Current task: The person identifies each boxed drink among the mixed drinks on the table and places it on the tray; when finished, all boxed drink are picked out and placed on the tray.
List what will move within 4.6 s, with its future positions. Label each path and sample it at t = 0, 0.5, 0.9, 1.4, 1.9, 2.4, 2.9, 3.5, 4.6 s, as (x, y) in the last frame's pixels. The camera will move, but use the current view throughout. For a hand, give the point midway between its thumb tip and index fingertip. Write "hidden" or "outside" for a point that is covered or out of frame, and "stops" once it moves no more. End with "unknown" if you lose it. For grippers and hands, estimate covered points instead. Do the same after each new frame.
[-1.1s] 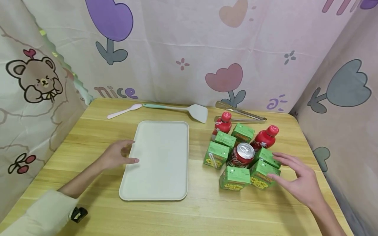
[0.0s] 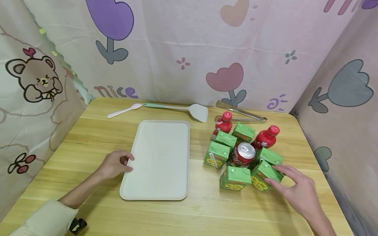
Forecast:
white rectangular tray: (158, 159) (161, 159) (163, 159) stops
green drink box: (266, 176) (266, 176) (267, 176) (273, 175) (283, 166) (258, 155) (222, 145) (174, 146) (153, 126)
right hand: (267, 176) (269, 176) (270, 177) (278, 173) (291, 164) (265, 150) (222, 139) (170, 139) (146, 120)

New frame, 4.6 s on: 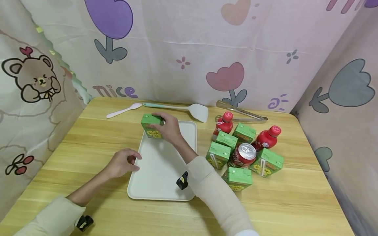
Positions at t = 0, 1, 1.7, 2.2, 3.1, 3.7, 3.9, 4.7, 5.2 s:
right hand: (146, 120) (146, 114) (149, 111) (155, 118) (194, 150) (222, 169) (228, 174) (236, 180) (235, 180)

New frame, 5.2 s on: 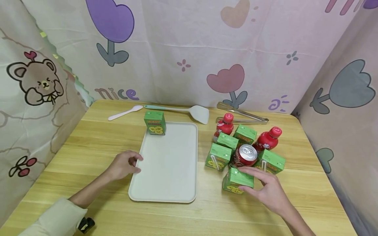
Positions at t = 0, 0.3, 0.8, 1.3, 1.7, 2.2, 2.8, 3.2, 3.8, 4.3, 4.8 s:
green drink box: (238, 180) (237, 181) (235, 179) (222, 176) (210, 170) (193, 159) (168, 145) (158, 139) (152, 137) stops
right hand: (236, 181) (236, 180) (233, 180) (219, 175) (205, 169) (187, 156) (161, 140) (150, 134) (144, 131) stops

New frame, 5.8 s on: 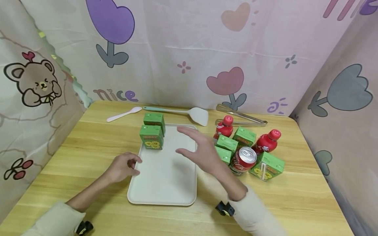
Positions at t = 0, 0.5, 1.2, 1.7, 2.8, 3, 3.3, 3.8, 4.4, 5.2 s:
green drink box: (267, 167) (267, 167) (267, 167) (268, 167) (267, 167) (269, 167) (271, 169) (267, 177) (246, 178) (200, 169)
left hand: (134, 170) (134, 170) (133, 174) (133, 177) (132, 180) stops
right hand: (173, 140) (213, 149) (260, 158) (265, 162) (266, 165) (268, 164) (270, 166) (266, 175) (244, 176) (194, 167)

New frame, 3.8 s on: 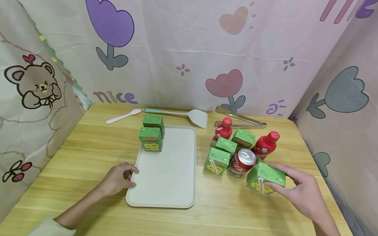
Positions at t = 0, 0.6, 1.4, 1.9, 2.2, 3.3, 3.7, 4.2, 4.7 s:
green drink box: (266, 178) (245, 180) (199, 170) (172, 162) (161, 159) (145, 154) stops
right hand: (265, 177) (242, 178) (193, 168) (165, 158) (153, 155) (137, 151) (138, 150) (153, 150) (181, 152)

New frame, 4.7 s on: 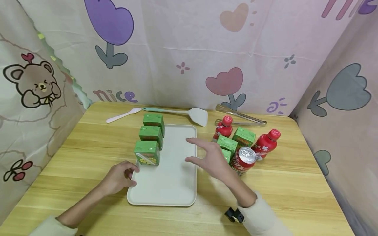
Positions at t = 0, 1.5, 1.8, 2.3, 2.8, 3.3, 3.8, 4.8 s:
green drink box: (226, 155) (214, 163) (213, 162) (214, 162) (213, 160) (203, 150) (191, 138) (177, 127)
right hand: (182, 150) (206, 154) (206, 154) (208, 156) (208, 154) (197, 144) (184, 131) (168, 122)

